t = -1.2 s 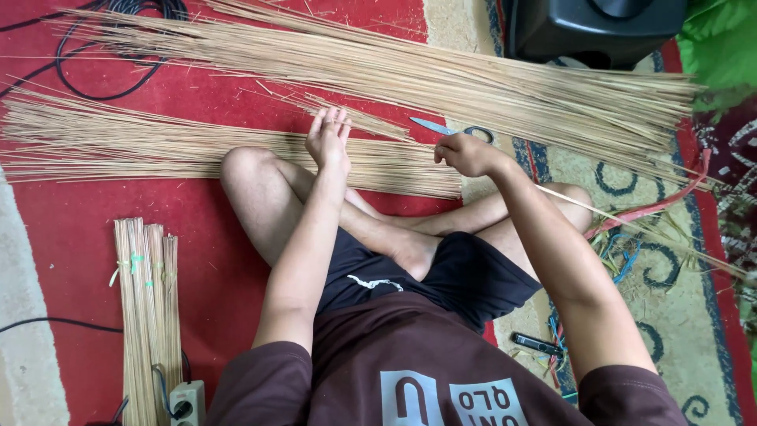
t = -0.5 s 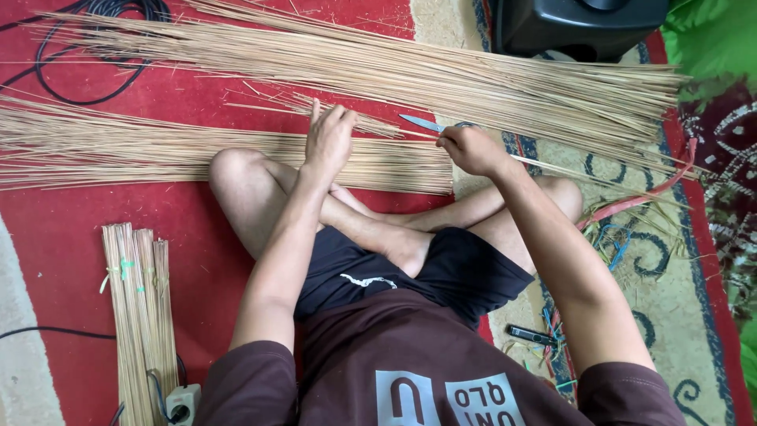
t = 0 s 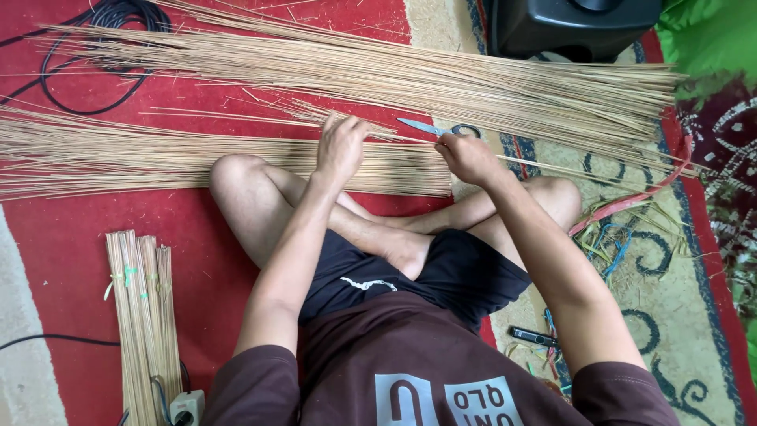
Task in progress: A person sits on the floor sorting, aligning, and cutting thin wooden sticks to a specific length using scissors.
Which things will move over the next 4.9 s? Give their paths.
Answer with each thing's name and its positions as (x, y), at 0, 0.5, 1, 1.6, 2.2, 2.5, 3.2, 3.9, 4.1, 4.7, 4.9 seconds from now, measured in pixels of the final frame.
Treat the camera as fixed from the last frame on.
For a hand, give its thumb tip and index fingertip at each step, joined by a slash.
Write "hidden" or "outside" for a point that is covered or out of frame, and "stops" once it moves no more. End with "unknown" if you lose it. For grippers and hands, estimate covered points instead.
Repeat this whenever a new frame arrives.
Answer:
single long thin wooden stick: (400, 137) (345, 142) (309, 138) (257, 136) (241, 133) (242, 133) hidden hidden hidden hidden hidden
left hand: (363, 138)/(367, 132) (384, 150)/(387, 148) (399, 155)/(400, 153) (389, 157)/(390, 154) (365, 154)/(365, 155) (363, 156)/(362, 156) (360, 153)/(360, 144) (361, 154)/(361, 145) (361, 154)/(361, 145) (362, 155)/(356, 139) (365, 160)/(356, 143)
right hand: (438, 149)/(441, 148) (419, 155)/(422, 155) (412, 158)/(414, 158) (421, 156)/(419, 156) (451, 161)/(450, 154) (446, 164)/(445, 157) (465, 153)/(458, 149) (463, 160)/(454, 156) (462, 161)/(453, 158) (408, 176)/(431, 138) (408, 198)/(429, 141)

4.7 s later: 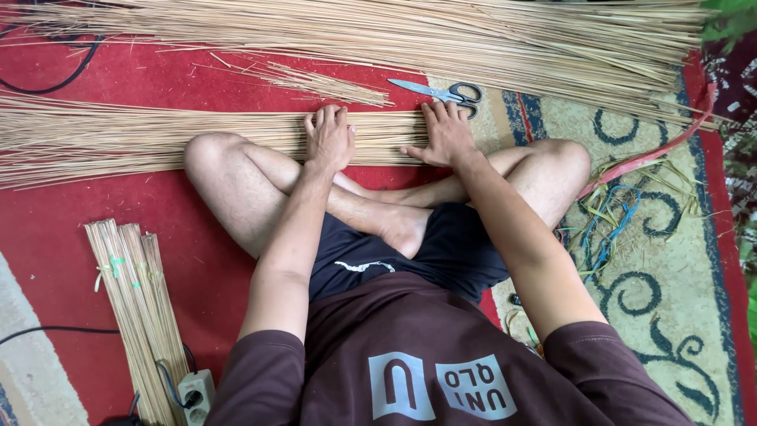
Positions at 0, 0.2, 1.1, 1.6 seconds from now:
left hand: (351, 128)/(343, 110) (355, 133)/(343, 115) (351, 164)/(345, 115) (354, 164)/(349, 117)
right hand: (401, 151)/(425, 105) (403, 175)/(422, 109) (419, 170)/(421, 118) (454, 99)/(450, 112)

